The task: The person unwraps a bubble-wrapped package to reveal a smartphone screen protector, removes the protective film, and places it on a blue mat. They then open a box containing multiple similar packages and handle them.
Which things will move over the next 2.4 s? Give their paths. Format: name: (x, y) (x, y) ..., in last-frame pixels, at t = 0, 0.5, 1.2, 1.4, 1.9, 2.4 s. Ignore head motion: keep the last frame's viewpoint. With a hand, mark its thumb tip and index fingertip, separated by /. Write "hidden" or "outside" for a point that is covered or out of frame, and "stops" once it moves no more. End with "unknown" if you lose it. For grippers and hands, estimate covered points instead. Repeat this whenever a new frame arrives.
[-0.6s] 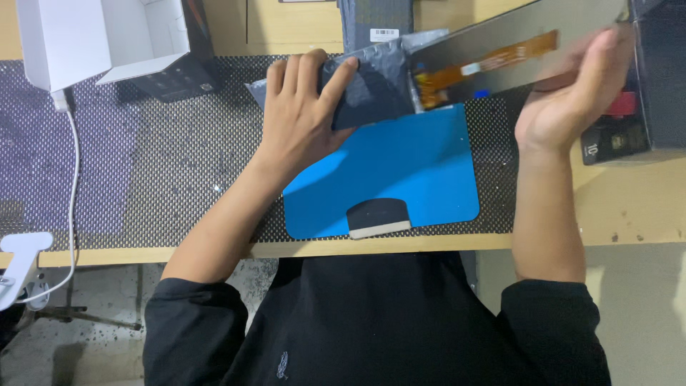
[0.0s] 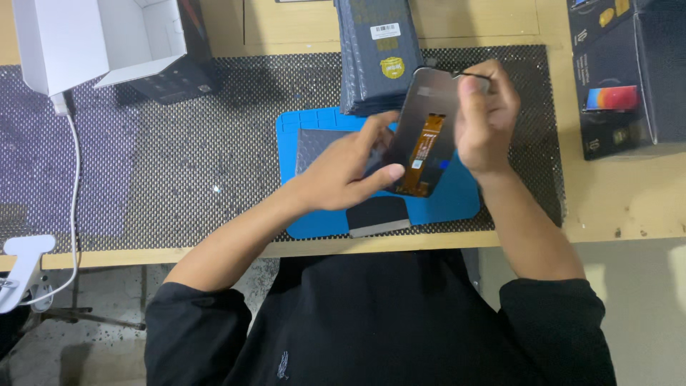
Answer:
phone screen with orange flex cable: (431, 131) (353, 88) (363, 99) (367, 101) (361, 100) (357, 98)
left hand: (402, 176)/(404, 124) (370, 121)/(351, 87) (379, 131)/(361, 102) (373, 127)/(362, 105) (368, 135)/(366, 126) (364, 135)/(362, 126)
right hand: (470, 86)/(466, 98) (394, 142)/(386, 128) (393, 134)/(390, 140) (394, 128)/(395, 123) (393, 115)/(393, 113) (396, 116)/(397, 120)

